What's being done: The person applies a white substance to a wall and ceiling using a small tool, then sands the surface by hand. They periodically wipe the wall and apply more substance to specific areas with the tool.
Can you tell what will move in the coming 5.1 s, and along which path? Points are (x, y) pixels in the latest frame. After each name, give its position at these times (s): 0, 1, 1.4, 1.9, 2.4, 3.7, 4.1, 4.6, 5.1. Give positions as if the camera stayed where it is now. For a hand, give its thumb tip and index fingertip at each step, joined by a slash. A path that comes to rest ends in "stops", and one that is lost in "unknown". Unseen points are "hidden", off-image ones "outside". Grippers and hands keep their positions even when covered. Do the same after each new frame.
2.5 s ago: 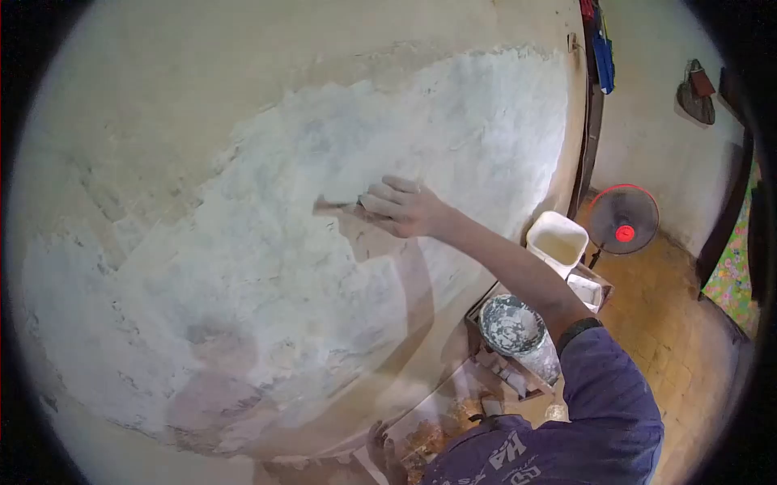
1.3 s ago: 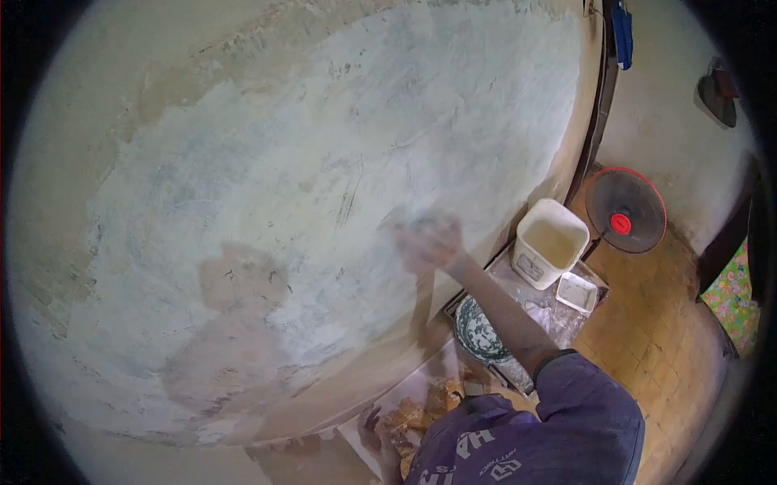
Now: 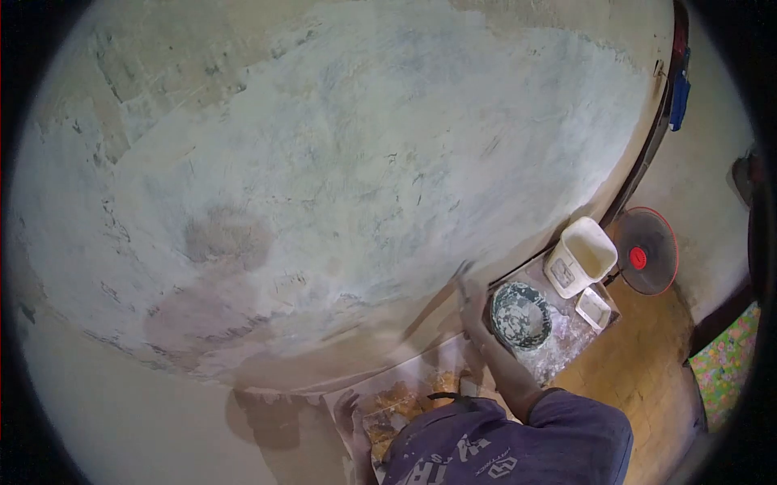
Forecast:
small flat putty scraper: (467, 272) (417, 336) (451, 257) (396, 269) (384, 263) hidden (38, 269) (79, 323) (114, 344)
left hand: (359, 409)/(348, 396) (400, 395)/(392, 384) (408, 389)/(396, 378) (396, 405)/(386, 393) (313, 436)/(303, 423) (276, 470)/(268, 462) (274, 470)/(267, 463) (275, 473)/(267, 465) (279, 480)/(271, 473)
right hand: (458, 290)/(458, 277) (424, 343)/(425, 337) (449, 268)/(448, 260) (396, 285)/(395, 278) (379, 286)/(381, 280) unknown

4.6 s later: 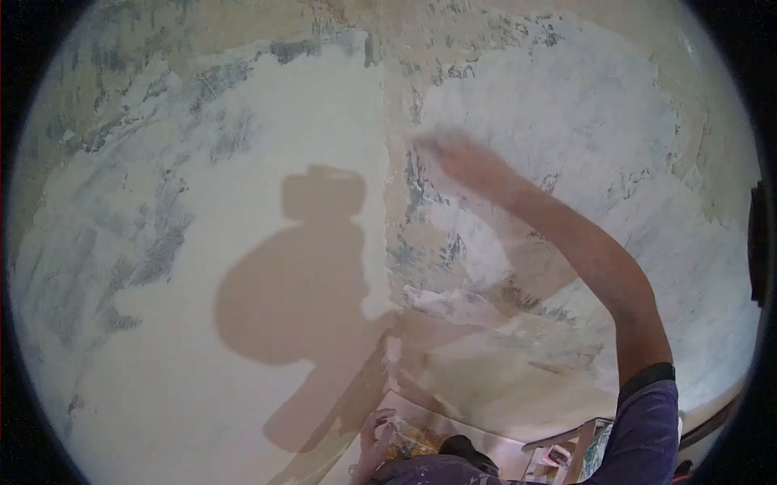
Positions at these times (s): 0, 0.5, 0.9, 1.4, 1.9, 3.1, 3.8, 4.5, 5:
small flat putty scraper: (430, 144) (447, 203) (474, 137) (462, 272) (506, 290) (564, 354) (554, 357) (538, 312) (614, 240)
left hand: (391, 427)/(391, 415) (385, 435)/(384, 424) (380, 436)/(379, 425) (382, 434)/(379, 423) (381, 430)/(378, 419) (414, 434)/(415, 424) (425, 432)/(426, 423) (423, 432)/(425, 424) (429, 425)/(429, 417)
right hand: (439, 160)/(422, 146) (457, 223)/(436, 202) (476, 172)/(465, 150) (468, 283)/(462, 267) (511, 305)/(503, 288) (565, 358)/(570, 348) (560, 359)/(561, 348) (533, 327)/(535, 310) (617, 250)/(617, 229)

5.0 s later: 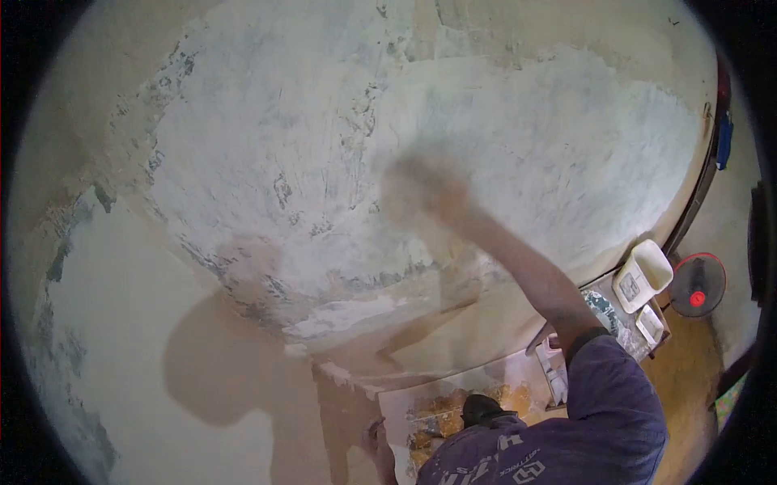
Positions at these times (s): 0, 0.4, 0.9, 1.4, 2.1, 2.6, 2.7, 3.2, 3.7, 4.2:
small flat putty scraper: (401, 176) (482, 18) (599, 38) (635, 78) (632, 210) (579, 392) (579, 399) (589, 434) (632, 447) (656, 395)
left hand: (382, 428)/(379, 421) (395, 425)/(390, 415) (408, 416)/(409, 409) (471, 387)/(476, 380) (503, 381)/(499, 372) (563, 390)/(560, 378) (575, 404)/(572, 396) (586, 435)/(584, 426) (632, 447)/(629, 440) (654, 395)/(651, 391)
right hand: (411, 182)/(397, 162) (483, 61)/(485, 27) (583, 62)/(581, 47) (623, 94)/(624, 85) (628, 216)/(628, 215) (577, 392)/(573, 398) (576, 404)/(572, 407) (590, 435)/(589, 435) (634, 445)/(635, 445) (666, 394)/(664, 387)

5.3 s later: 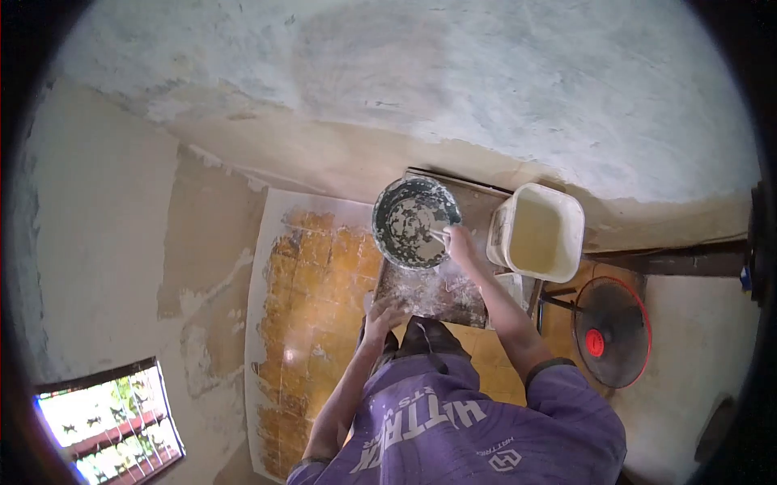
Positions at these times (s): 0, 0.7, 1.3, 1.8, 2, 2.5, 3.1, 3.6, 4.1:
small flat putty scraper: (438, 236) (455, 156) (492, 115) (513, 152) (505, 137) (520, 126) (508, 146) (505, 158) (497, 159)
left hand: (394, 306)/(395, 298) (391, 257)/(382, 254) (368, 278)/(367, 275) (370, 287)/(367, 284) (371, 289)/(368, 284) (373, 291)/(369, 285) (393, 270)/(391, 262) (420, 276)/(423, 264) (419, 281)/(423, 271)
right hand: (446, 235)/(446, 234) (466, 162)/(457, 150) (510, 141)/(491, 122) (521, 160)/(506, 147) (522, 157)/(507, 143) (535, 152)/(520, 133) (528, 156)/(513, 143) (525, 160)/(510, 148) (516, 162)/(501, 149)

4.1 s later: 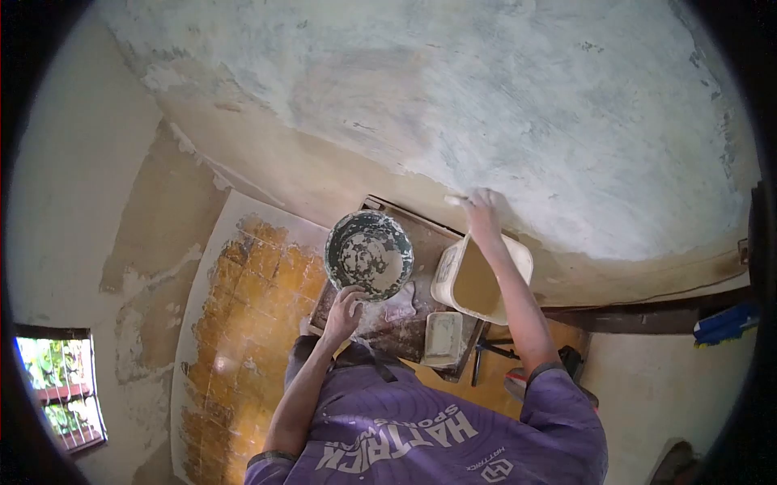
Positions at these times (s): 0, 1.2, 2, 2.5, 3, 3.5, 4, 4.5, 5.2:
small flat putty scraper: (456, 200) (469, 123) (502, 174) (519, 182) (562, 205) (576, 234) (570, 228) (585, 241) (557, 214)
left hand: (359, 306)/(365, 296) (346, 307)/(351, 297) (327, 305)/(330, 300) (332, 309)/(336, 304) (334, 311)/(339, 307) (349, 308)/(354, 306) (360, 310)/(365, 307) (357, 311)/(361, 309) (363, 311)/(368, 308)
right hand: (474, 206)/(462, 191) (481, 154)/(472, 127) (505, 193)/(501, 169) (522, 205)/(525, 184) (560, 222)/(565, 210) (567, 240)/(572, 237) (569, 233)/(574, 230) (573, 241)/(577, 242) (562, 228)/(566, 224)

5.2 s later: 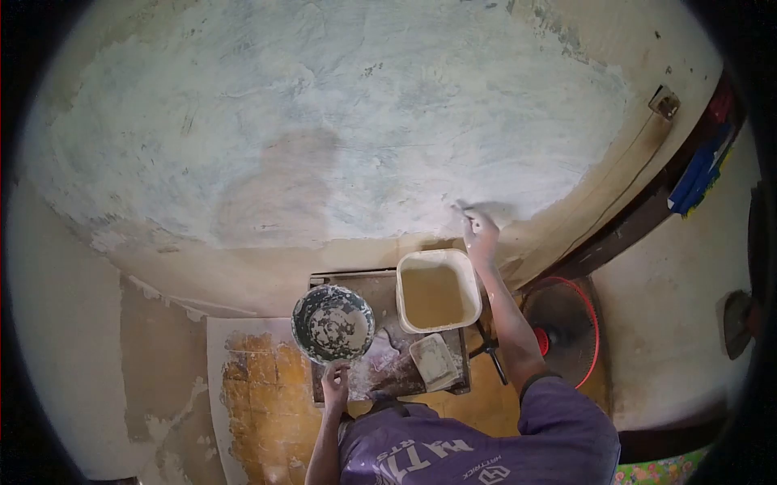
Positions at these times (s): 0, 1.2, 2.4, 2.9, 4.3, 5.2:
small flat putty scraper: (456, 209) (355, 116) (222, 181) (223, 349) (277, 452) (212, 453)
left hand: (344, 371)/(347, 366) (338, 379)/(340, 371) (275, 388)/(277, 381) (240, 372)/(236, 352) (282, 461)/(282, 447) (210, 456)/(206, 453)
right hand: (468, 217)/(469, 211) (365, 143)/(362, 125) (233, 192)/(212, 182) (230, 354)/(230, 350) (283, 466)/(280, 453) (223, 460)/(218, 453)

